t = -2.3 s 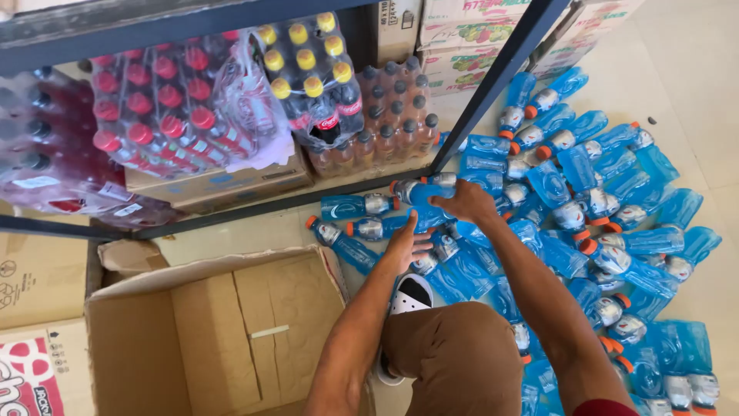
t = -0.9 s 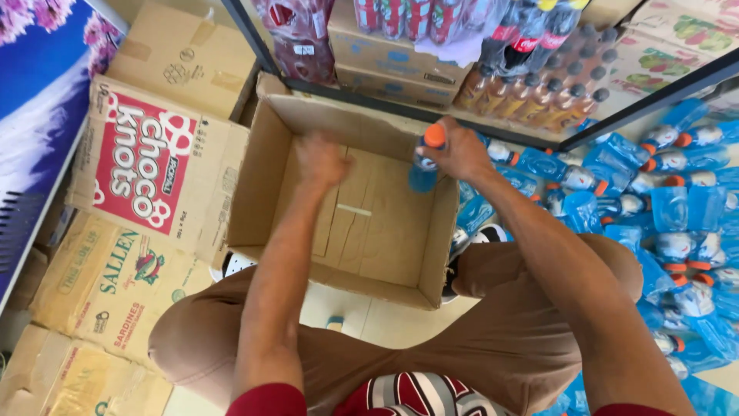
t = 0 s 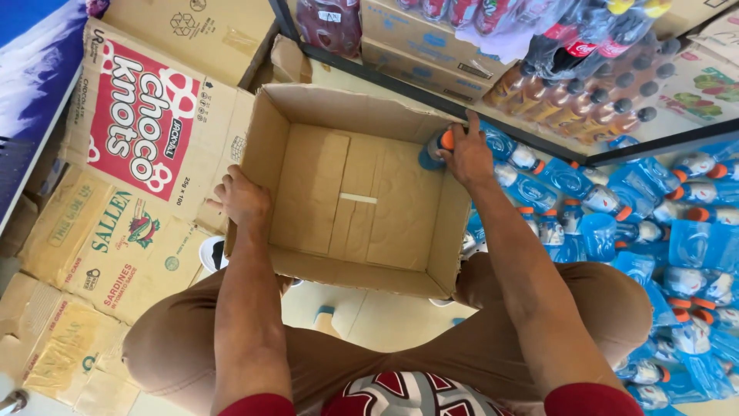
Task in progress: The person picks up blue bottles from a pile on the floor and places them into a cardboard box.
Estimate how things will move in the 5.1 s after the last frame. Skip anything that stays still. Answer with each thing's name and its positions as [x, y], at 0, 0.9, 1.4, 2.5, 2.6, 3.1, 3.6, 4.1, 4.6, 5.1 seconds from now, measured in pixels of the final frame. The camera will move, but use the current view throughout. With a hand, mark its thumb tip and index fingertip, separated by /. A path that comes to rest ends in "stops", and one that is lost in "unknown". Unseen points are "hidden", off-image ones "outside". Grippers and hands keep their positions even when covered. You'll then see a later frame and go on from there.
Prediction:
open cardboard box: [352, 194] [361, 182] [367, 190] [367, 178] [369, 178] [373, 170] [378, 175] [373, 168] [387, 177] [376, 183]
blue drink bottle with orange cap: [438, 150] [430, 123] [430, 127] [433, 116] [436, 115] [441, 109] [446, 119] [444, 117] [462, 120] [455, 122]
left hand: [258, 189]/[238, 172] [253, 199]/[239, 177] [257, 203]/[241, 201] [262, 183]/[254, 182] [268, 184]/[257, 182] [299, 161]/[293, 157] [441, 150]/[422, 124] [445, 145]/[439, 120] [437, 172]/[435, 169] [568, 191]/[571, 179]
right hand: [440, 156]/[451, 126] [429, 129]/[447, 97] [441, 132]/[447, 98] [463, 127]/[457, 90] [461, 124]/[461, 89] [465, 112]/[471, 78] [453, 119]/[471, 88] [455, 111]/[473, 85] [484, 118]/[501, 94] [644, 161]/[649, 158]

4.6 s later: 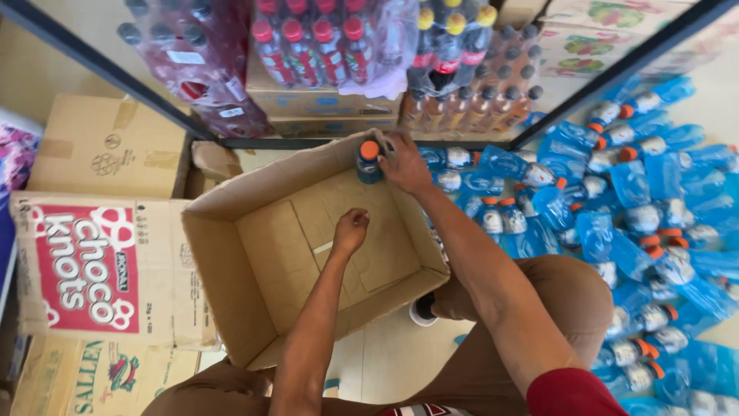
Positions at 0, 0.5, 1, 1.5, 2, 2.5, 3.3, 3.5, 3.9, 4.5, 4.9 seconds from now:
blue drink bottle with orange cap: [514, 168] [514, 168] [518, 170] [514, 169] [479, 190] [408, 187] [382, 191] [381, 192] [384, 197] [386, 202] [392, 201]
left hand: [367, 215]/[366, 213] [474, 193]/[472, 181] [495, 215]/[489, 203] [489, 213]/[481, 195] [490, 226]/[456, 177] [411, 222]/[398, 193] [367, 211]/[374, 209] [366, 213]/[375, 210] [371, 215]/[381, 211] [374, 214]/[388, 210] [378, 215]/[388, 209]
right hand: [380, 159]/[384, 134] [525, 140]/[530, 135] [536, 198]/[551, 165] [528, 189]/[542, 159] [494, 200]/[500, 157] [389, 163]/[415, 139] [367, 171]/[372, 145] [364, 173]/[370, 147] [370, 181]/[370, 153] [376, 184]/[379, 159] [383, 182]/[387, 157]

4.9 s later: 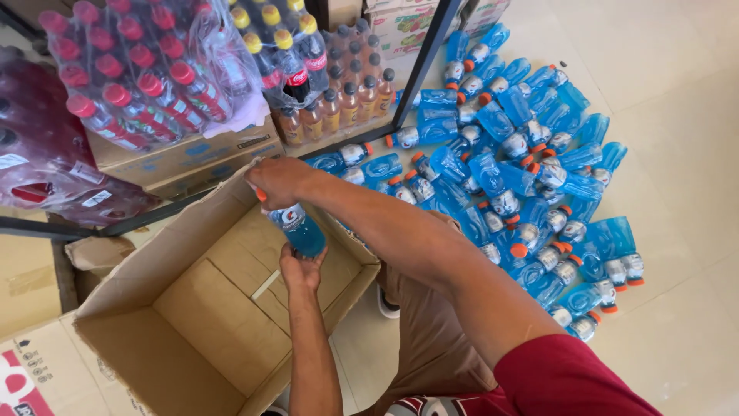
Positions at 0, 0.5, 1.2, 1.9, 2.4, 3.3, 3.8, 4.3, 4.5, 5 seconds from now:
blue drink bottle with orange cap: [294, 224] [285, 230] [291, 221] [286, 230] [290, 217] [240, 215] [231, 212] [220, 224] stops
blue drink bottle with orange cap: [375, 171] [375, 171] [375, 171] [375, 171] [375, 171] [375, 171] [375, 171] [375, 171] [375, 171] [336, 186]
left hand: [287, 242]/[297, 232] [280, 252]/[292, 242] [282, 248]/[291, 239] [277, 250]/[284, 244] [281, 239]/[287, 232] [239, 229]/[245, 224] [244, 230]/[254, 225] [254, 213]/[257, 211] [281, 191]/[286, 184] [344, 183]/[337, 184]
right hand: [266, 212]/[259, 187] [253, 223]/[246, 202] [254, 222]/[247, 197] [261, 225]/[248, 207] [267, 211]/[261, 197] [220, 218]/[196, 202] [222, 204]/[221, 200] [285, 158]/[276, 147] [337, 157]/[329, 147] [355, 188]/[350, 165]

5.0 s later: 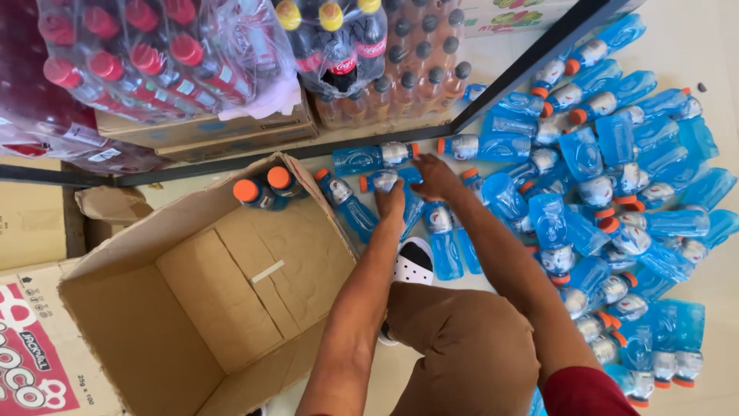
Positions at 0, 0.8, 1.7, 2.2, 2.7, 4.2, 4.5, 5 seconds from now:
blue drink bottle with orange cap: [391, 180] [399, 181] [293, 214] [230, 244] [252, 259] [207, 234] [211, 231] [231, 217]
left hand: [401, 179]/[393, 176] [399, 180]/[389, 177] [346, 236]/[319, 198] [280, 248]/[252, 230] [266, 271]/[264, 258] [210, 236]/[221, 225] [214, 233]/[227, 225] [223, 234]/[235, 227]
right hand: [411, 187]/[413, 159] [411, 198]/[408, 164] [298, 261]/[263, 178] [214, 260]/[194, 225] [225, 267]/[219, 240] [226, 249]/[194, 229] [236, 249]/[197, 226] [255, 213]/[233, 187]

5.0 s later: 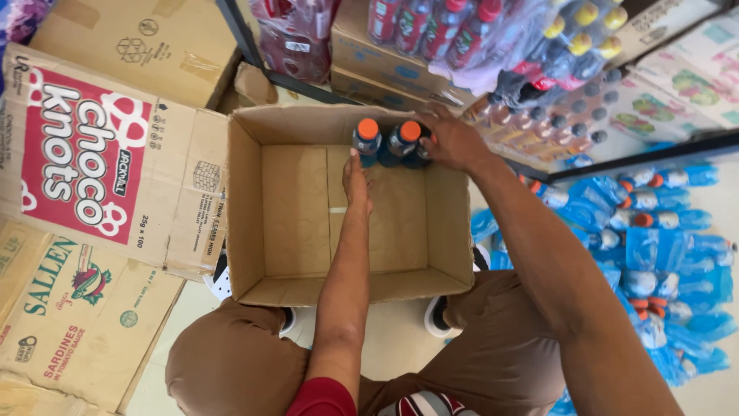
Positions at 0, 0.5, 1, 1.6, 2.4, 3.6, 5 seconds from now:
blue drink bottle with orange cap: [367, 141] [352, 139] stops
blue drink bottle with orange cap: [562, 202] [562, 202] [562, 202] [582, 215] [566, 191] [414, 159] [318, 146]
left hand: [355, 151]/[354, 153] [437, 168]/[439, 163] [518, 206]/[510, 191] [505, 223]/[495, 214] [523, 224]/[490, 189] [369, 166]/[365, 158] [305, 153]/[313, 149]
right hand: [423, 144]/[417, 113] [526, 150]/[525, 128] [509, 217]/[514, 208] [542, 205]/[545, 199] [555, 193]/[570, 167] [445, 123]/[461, 118] [314, 148]/[311, 116]

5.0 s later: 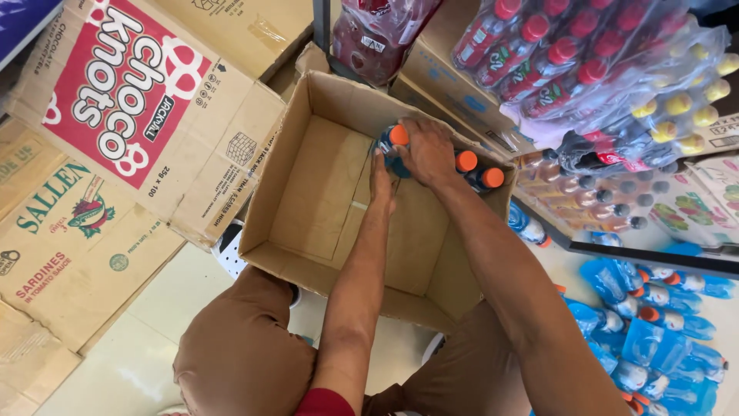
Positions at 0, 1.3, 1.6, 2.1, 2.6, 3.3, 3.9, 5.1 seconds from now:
open cardboard box: [372, 202] [372, 202] [381, 189] [383, 190] [384, 196] stops
blue drink bottle with orange cap: [394, 149] [395, 135] stops
blue drink bottle with orange cap: [504, 270] [504, 270] [504, 270] [504, 270] [504, 270] [506, 264] [508, 259] [581, 254]
left hand: [376, 151]/[379, 148] [387, 139]/[379, 137] [391, 141]/[385, 134] [395, 143]/[384, 137] [402, 163]/[408, 170] [556, 262]/[546, 244] [531, 255]/[501, 248] [548, 217]/[538, 196]
right hand: [396, 152]/[404, 121] [485, 136]/[490, 109] [487, 163]/[498, 137] [496, 172]/[500, 142] [545, 180]/[544, 158] [522, 268]/[523, 263] [500, 263]/[516, 261] [596, 306]/[610, 277]

